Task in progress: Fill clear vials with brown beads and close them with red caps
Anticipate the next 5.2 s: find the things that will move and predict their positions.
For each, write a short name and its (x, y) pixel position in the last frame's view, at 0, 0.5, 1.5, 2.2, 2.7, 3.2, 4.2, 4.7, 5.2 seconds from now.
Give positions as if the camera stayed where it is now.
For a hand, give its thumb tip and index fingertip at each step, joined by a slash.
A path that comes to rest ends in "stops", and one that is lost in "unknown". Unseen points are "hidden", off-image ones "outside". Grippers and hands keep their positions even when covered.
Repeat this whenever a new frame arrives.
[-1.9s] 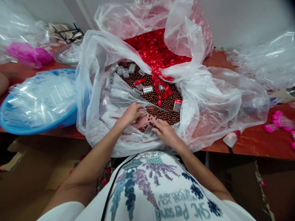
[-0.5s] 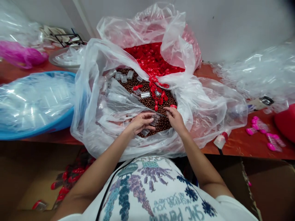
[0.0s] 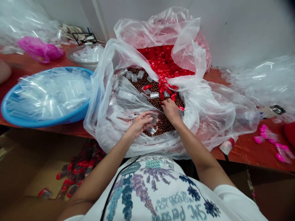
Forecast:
clear plastic vial: (153, 118) (158, 121) (158, 128) (157, 129) (159, 132) (160, 129) (175, 117) (181, 114) (181, 114)
clear plastic vial: (152, 130) (152, 130) hidden hidden hidden hidden (155, 128) (158, 126) (156, 122)
red vial cap: (162, 98) (161, 116) (160, 122) (159, 122) (160, 125) (161, 123) (178, 112) (182, 110) (182, 110)
left hand: (154, 119)/(153, 114) (159, 122)/(159, 117) (158, 115)/(163, 117) (155, 114)/(162, 115) (160, 120)/(162, 116) (160, 118)/(166, 123) (157, 123)/(156, 119) (160, 125)/(159, 120) (160, 123)/(161, 119)
right hand: (162, 105)/(162, 103) (164, 115)/(161, 115) (156, 132)/(157, 120) (159, 131)/(163, 116) (156, 136)/(158, 122) (158, 136)/(162, 118) (170, 122)/(179, 111) (180, 116)/(189, 106) (186, 118)/(186, 109)

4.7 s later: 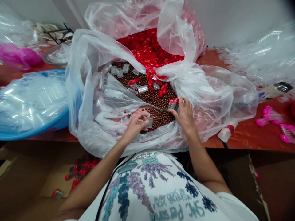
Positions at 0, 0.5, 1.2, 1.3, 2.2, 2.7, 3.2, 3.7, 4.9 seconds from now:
clear plastic vial: (172, 107) (171, 107) (170, 106) (169, 107) (167, 107) stops
clear plastic vial: (148, 122) (146, 118) (155, 114) (154, 115) (143, 118) (148, 120) (149, 121) (149, 123) (139, 122)
red vial cap: hidden hidden hidden hidden (152, 99) (156, 109) (158, 111) (152, 118) (139, 114)
left hand: (149, 122)/(148, 116) (150, 119)/(150, 115) (155, 116)/(155, 111) (154, 115)/(155, 110) (142, 121)/(144, 110) (148, 124)/(151, 115) (147, 126)/(150, 116) (149, 127)/(152, 118) (136, 113)/(144, 110)
right hand: (171, 109)/(179, 97) (177, 111)/(176, 100) (178, 106)/(172, 97) (174, 103)/(167, 95) (155, 103)/(153, 96) (157, 114)/(157, 106) (159, 113)/(163, 111) (155, 124)/(154, 116) (157, 119)/(155, 115)

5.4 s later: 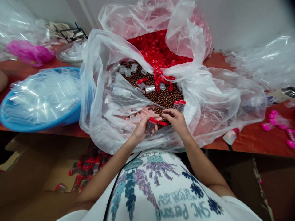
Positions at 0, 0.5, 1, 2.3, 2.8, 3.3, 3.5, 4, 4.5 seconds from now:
clear plastic vial: (150, 126) (149, 123) (153, 126) (153, 128) (154, 130) (180, 104) (180, 100) stops
clear plastic vial: (134, 119) (134, 119) (134, 119) (134, 119) (134, 119) (135, 116) (140, 115) (150, 112) (159, 112)
red vial cap: (154, 120) (152, 116) (156, 119) (154, 122) (155, 123) (181, 98) (180, 94) (176, 96) (176, 96)
left hand: (151, 115)/(159, 118) (147, 109)/(159, 114) (152, 111)/(160, 123) (154, 116)/(158, 126) (155, 118)/(157, 125) (138, 122)/(139, 117) (142, 118)/(141, 114) (150, 109)/(149, 109) (161, 111)/(159, 111)
right hand: (163, 115)/(161, 112) (166, 118)/(165, 114) (152, 133)/(157, 115) (152, 134)/(153, 118) (152, 135)/(153, 122) (173, 109)/(183, 94) (178, 105)/(185, 93) (159, 92)/(156, 86) unknown

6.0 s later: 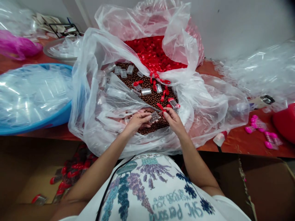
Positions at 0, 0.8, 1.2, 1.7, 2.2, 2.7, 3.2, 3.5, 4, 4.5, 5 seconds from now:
clear plastic vial: (154, 117) (155, 121) (155, 122) (158, 121) (157, 121) (157, 124) (155, 125) (154, 125) (152, 128) (153, 130) (176, 99)
red vial cap: (161, 107) (159, 115) (159, 116) (162, 116) (161, 116) (159, 118) (158, 119) (158, 119) (156, 121) (154, 124) (176, 94)
left hand: (152, 117)/(153, 115) (155, 122)/(154, 119) (154, 122)/(153, 119) (155, 122)/(155, 119) (155, 123)/(153, 119) (157, 122)/(160, 118) (156, 119)/(159, 117) (155, 120)/(157, 114) (153, 114)/(159, 115) (152, 117)/(156, 120) (147, 94)/(150, 91)
right hand: (164, 113)/(162, 110) (162, 118)/(163, 114) (159, 124)/(161, 119) (164, 120)/(166, 119) (163, 122)/(164, 120) (161, 123)/(163, 122) (161, 124)/(160, 120) (162, 121)/(162, 114) (149, 134)/(155, 119) (149, 135)/(154, 121) (176, 104)/(182, 94)

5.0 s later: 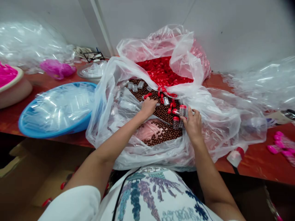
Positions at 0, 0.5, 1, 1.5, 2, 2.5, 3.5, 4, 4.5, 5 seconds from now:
clear plastic vial: (154, 103) (147, 121) (153, 129) (164, 133) (162, 131) (151, 128) (157, 134) (155, 137) stops
clear plastic vial: (166, 101) (166, 101) (170, 102) (171, 107) (168, 107) (165, 107) stops
red vial cap: (183, 107) hidden hidden hidden hidden (177, 107) stops
red vial cap: hidden hidden (157, 112) (157, 112) (156, 110) (161, 115) (159, 127) (156, 130) stops
left hand: (155, 106)/(158, 104) (149, 124)/(149, 122) (155, 129)/(154, 126) (165, 134)/(165, 131) (160, 131)/(159, 129) (150, 133)/(149, 128) (155, 130)/(157, 131) (152, 125)/(157, 128) (152, 126)/(155, 128) (153, 125)/(160, 127)
right hand: (183, 116)/(189, 107) (172, 108)/(168, 106) (170, 104)/(169, 97) (171, 107)/(170, 101) (157, 110)/(156, 108) (159, 116)/(158, 112) (156, 140)/(156, 125) (154, 143)/(154, 126) (153, 143)/(153, 127) (158, 131)/(153, 129)

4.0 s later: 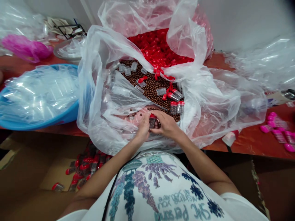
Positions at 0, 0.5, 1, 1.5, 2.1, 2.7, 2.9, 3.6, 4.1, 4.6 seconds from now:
clear plastic vial: (152, 123) (150, 124) (150, 125) (151, 124) (151, 125) (144, 116) (144, 120) (148, 122) (151, 124) (151, 124)
red vial cap: (153, 116) (151, 117) (151, 117) (153, 116) (152, 119) (146, 109) (146, 112) (152, 115) (153, 115) (153, 118)
left hand: (148, 111)/(154, 114) (148, 112)/(151, 114) (149, 111)/(156, 113) (150, 109)/(157, 111) (152, 113)/(158, 113) (142, 106)/(149, 107) (142, 108)/(150, 112) (147, 109)/(156, 114) (146, 108)/(158, 112) (153, 112)/(158, 115)
right hand: (151, 129)/(150, 112) (150, 129)/(149, 113) (154, 116)/(149, 115) (156, 118)/(151, 116) (157, 123)/(151, 121) (157, 121)/(156, 121) (158, 122)/(156, 123) (160, 121)/(160, 112) (151, 132)/(156, 112) (151, 130)/(153, 113)

